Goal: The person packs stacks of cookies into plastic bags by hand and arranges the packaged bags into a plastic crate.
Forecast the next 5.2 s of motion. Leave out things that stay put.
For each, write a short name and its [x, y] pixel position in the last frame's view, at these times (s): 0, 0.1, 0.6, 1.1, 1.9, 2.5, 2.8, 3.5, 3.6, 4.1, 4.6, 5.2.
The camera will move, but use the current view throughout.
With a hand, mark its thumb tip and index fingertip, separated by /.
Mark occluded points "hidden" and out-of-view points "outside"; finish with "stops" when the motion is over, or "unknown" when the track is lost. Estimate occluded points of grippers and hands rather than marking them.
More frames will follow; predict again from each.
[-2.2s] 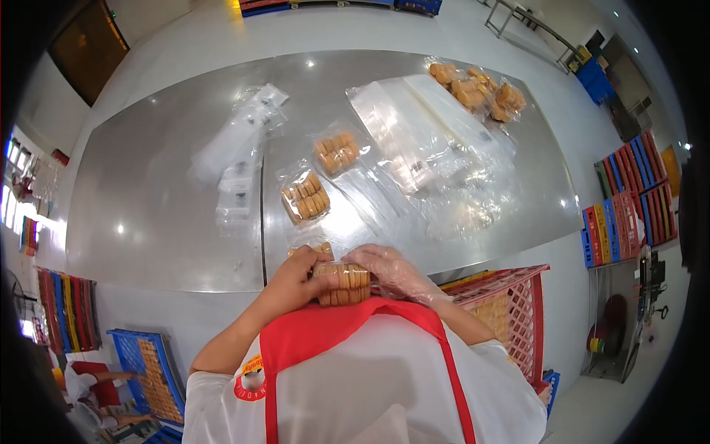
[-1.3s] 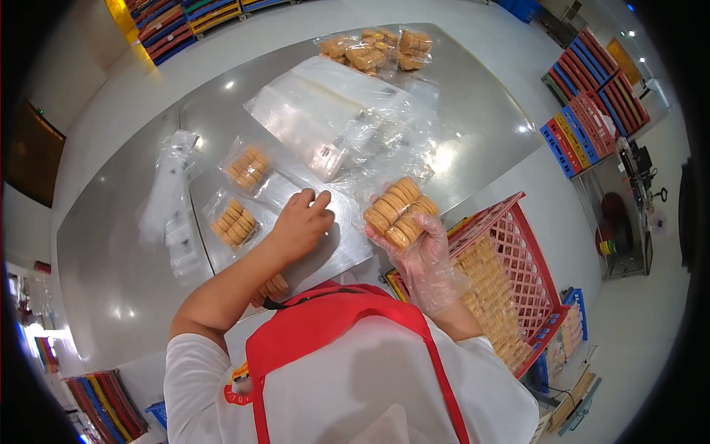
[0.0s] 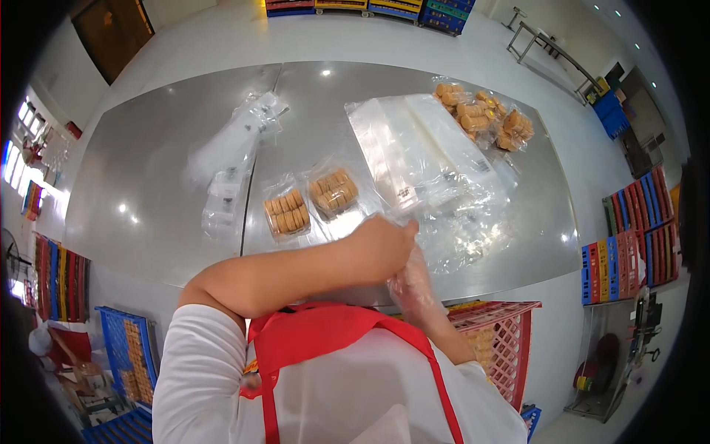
small wrapped pack of cookies: [369, 236] [364, 232] [349, 213] [352, 204] [336, 174] [325, 158] [324, 156] [315, 136] stops
small wrapped pack of cookies: [287, 212] [287, 212] [287, 212] [287, 212] [287, 212] [287, 212] [287, 212] [285, 211] [282, 209] [310, 297] [307, 306] [308, 295]
small wrapped pack of cookies: [333, 192] [329, 193] [331, 206] [334, 201] [338, 192] hidden hidden [317, 157] stops
long clear plastic bag with cookie packs: [348, 213] [347, 218] [355, 224] [359, 226] [346, 206] [335, 192] [335, 191] [327, 179] stops
left hand: [390, 258]/[407, 225] [387, 268]/[406, 230] [392, 291]/[422, 257] [389, 303]/[413, 273] [347, 244]/[338, 247] [348, 240]/[344, 245] [349, 244]/[342, 251] [261, 184]/[262, 186] [266, 200]/[265, 201] [290, 259]/[289, 265] [276, 271]/[276, 277] [297, 303]/[290, 275]
right hand: [386, 245]/[387, 224] [386, 238]/[381, 225] [360, 221]/[359, 211] [366, 219]/[365, 221] [333, 235]/[330, 218] [320, 198]/[314, 180] [317, 200]/[313, 187] [342, 235]/[346, 227] [344, 244]/[347, 234] [317, 255]/[309, 265] [311, 267]/[302, 270] [326, 272]/[307, 272]

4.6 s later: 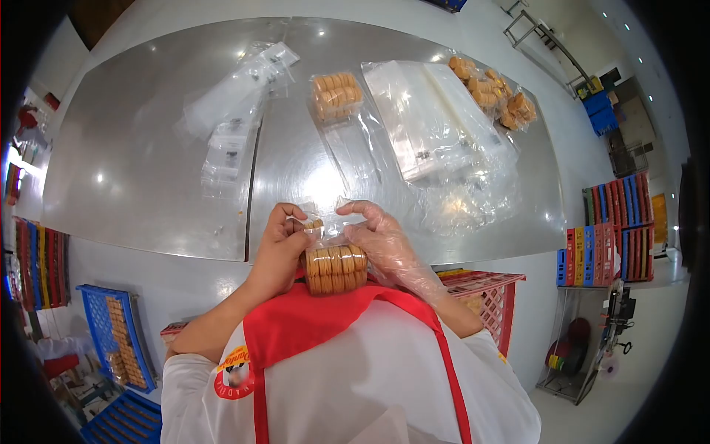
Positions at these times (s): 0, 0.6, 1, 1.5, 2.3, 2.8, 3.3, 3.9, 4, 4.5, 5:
small wrapped pack of cookies: [336, 90] [336, 90] [336, 90] [336, 90] [345, 93] [345, 105] [349, 107] [344, 126] [342, 125] [380, 79] [357, 92]
small wrapped pack of cookies: [336, 269] [337, 256] [403, 208] [431, 187] [433, 167] [438, 169] [413, 179] [372, 159] [371, 158] [372, 116] [355, 137]
long clear plastic bag with cookie packs: [348, 133] [348, 133] [348, 133] [355, 131] [367, 135] [366, 128] [367, 130] [365, 156] [363, 155] [383, 124] [354, 134]
left hand: [307, 230]/[309, 237] [333, 265]/[319, 235] [379, 199]/[370, 209] [371, 157]/[382, 143] [388, 140]/[409, 127] [405, 157]/[419, 142] [406, 170]/[417, 150] [411, 223]/[429, 185] [407, 225]/[428, 189] [377, 194]/[388, 151] [290, 207]/[282, 182]
right hand: [348, 225]/[338, 228] [371, 230]/[337, 231] [427, 201]/[416, 179] [439, 199]/[450, 165] [438, 181]/[453, 147] [436, 185]/[454, 141] [416, 166]/[410, 146] [372, 176]/[368, 156] [370, 176]/[366, 156] [366, 117]/[374, 96] [359, 196]/[361, 173]

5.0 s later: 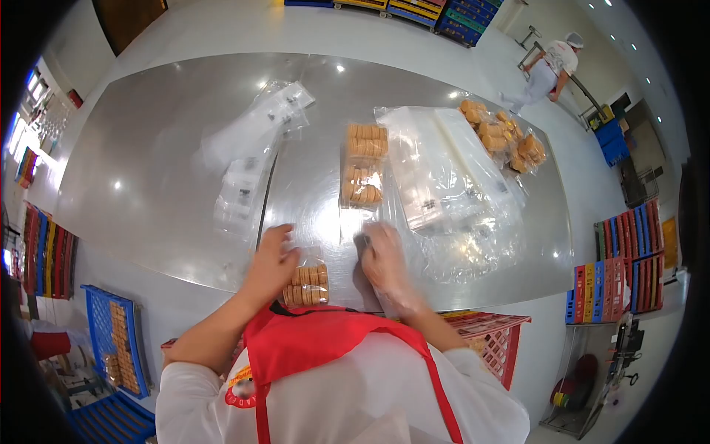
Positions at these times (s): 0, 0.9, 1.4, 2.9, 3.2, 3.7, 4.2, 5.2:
small wrapped pack of cookies: [367, 141] [367, 141] [367, 141] [367, 141] [367, 141] [367, 141] [367, 141] [367, 161]
small wrapped pack of cookies: [362, 186] [362, 186] [362, 186] [362, 186] [362, 186] [362, 186] [362, 186] [381, 202]
small wrapped pack of cookies: [306, 285] [324, 280] [330, 300] [333, 317] [333, 318] [371, 255] [384, 273] [418, 247]
long clear plastic bag with cookie packs: [363, 181] [363, 181] [363, 181] [363, 181] [363, 181] [363, 181] [367, 179] [381, 198]
left hand: [296, 252]/[289, 227] [317, 238]/[319, 245] [317, 258]/[317, 267] [312, 284]/[321, 282] [316, 293]/[322, 292] [352, 251]/[357, 253] [365, 231]/[368, 222] [392, 252]/[417, 231]
right hand: [363, 245]/[366, 222] [336, 241]/[332, 242] [341, 254]/[337, 260] [346, 280]/[339, 288] [348, 288]/[337, 296] [419, 262]/[380, 219] [393, 271]/[384, 253] [416, 241]/[409, 223]

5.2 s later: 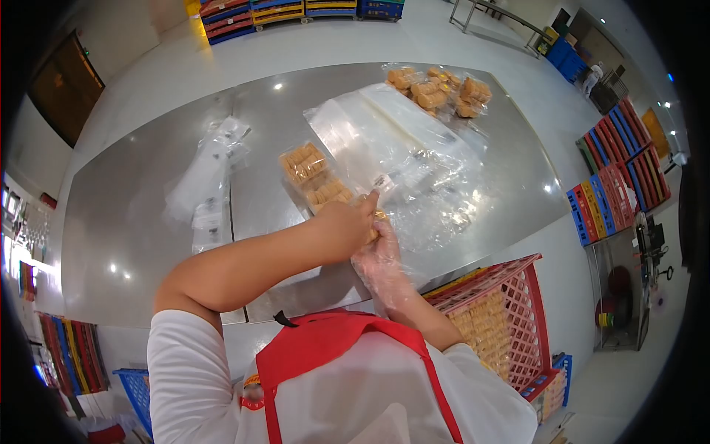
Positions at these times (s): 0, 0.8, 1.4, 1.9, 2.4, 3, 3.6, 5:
small wrapped pack of cookies: [303, 163] [272, 198] [254, 214] [252, 205] [269, 222] [293, 246] [267, 269] hidden
small wrapped pack of cookies: [328, 195] [301, 216] [283, 231] hidden hidden hidden hidden hidden
small wrapped pack of cookies: [375, 224] [329, 221] [306, 231] [285, 223] [268, 224] [278, 216] [210, 225] hidden
long clear plastic bag with cookie packs: [326, 192] [309, 215] [288, 226] [282, 223] [277, 218] [284, 217] [233, 232] outside
left hand: [347, 238]/[367, 210] [361, 250]/[390, 216] [342, 253]/[345, 230] [341, 266]/[341, 228] [249, 168]/[270, 136] [292, 242]/[279, 190] [196, 259]/[211, 197] outside
right hand: [372, 220]/[362, 206] [353, 205]/[350, 192] [335, 230]/[330, 221] [314, 224]/[315, 219] [266, 208]/[278, 195] [271, 208]/[288, 199] [159, 173]/[196, 166] outside

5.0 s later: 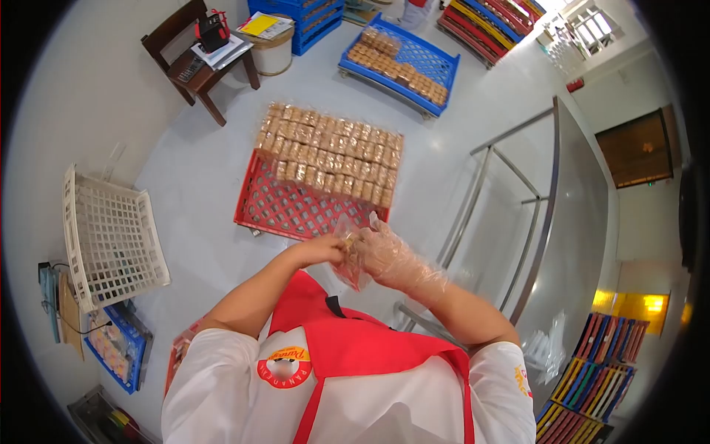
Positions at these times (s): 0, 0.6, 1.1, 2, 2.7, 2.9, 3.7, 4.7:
long clear plastic bag with cookie packs: [353, 255] [246, 168] [271, 166] hidden hidden hidden hidden hidden
empty clear plastic bag: hidden hidden hidden hidden [556, 357] [550, 350] [507, 433] outside
left hand: [342, 261]/[345, 255] [251, 178]/[251, 177] [278, 173]/[277, 176] [317, 221]/[324, 219] [551, 362]/[559, 359] [550, 349]/[551, 345] [523, 421]/[521, 420] outside
right hand: [365, 262]/[355, 253] [344, 205]/[346, 201] [380, 282]/[383, 288] [358, 395]/[352, 395] [344, 423]/[340, 420] [316, 407]/[314, 401] outside outside

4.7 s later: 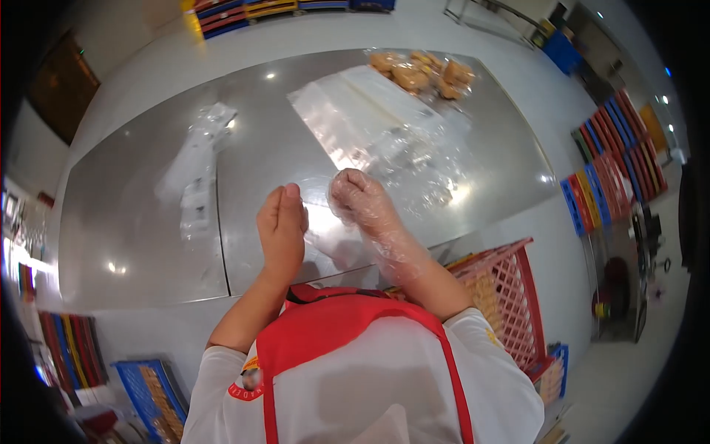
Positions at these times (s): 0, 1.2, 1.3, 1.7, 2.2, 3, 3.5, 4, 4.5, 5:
empty clear plastic bag: [319, 220] [378, 227] [361, 234] [325, 221] [303, 222] [315, 204] [330, 183] [336, 197] [308, 212] [378, 242]
left hand: [295, 187]/[300, 214] [359, 182]/[364, 204] [350, 179]/[353, 202] [303, 187]/[307, 216] [294, 221]/[298, 225] [282, 222]/[288, 213] [321, 223]/[337, 189] [412, 279]/[446, 239] [245, 168]/[252, 175] [308, 188]/[313, 190]
right hand: [335, 185]/[334, 194] [401, 202]/[400, 209] [360, 231]/[362, 239] [329, 210]/[332, 210] [301, 193]/[298, 188] [352, 204]/[349, 207] [333, 218]/[319, 196] [309, 173]/[302, 140] [321, 265]/[314, 191] [345, 260]/[329, 231]

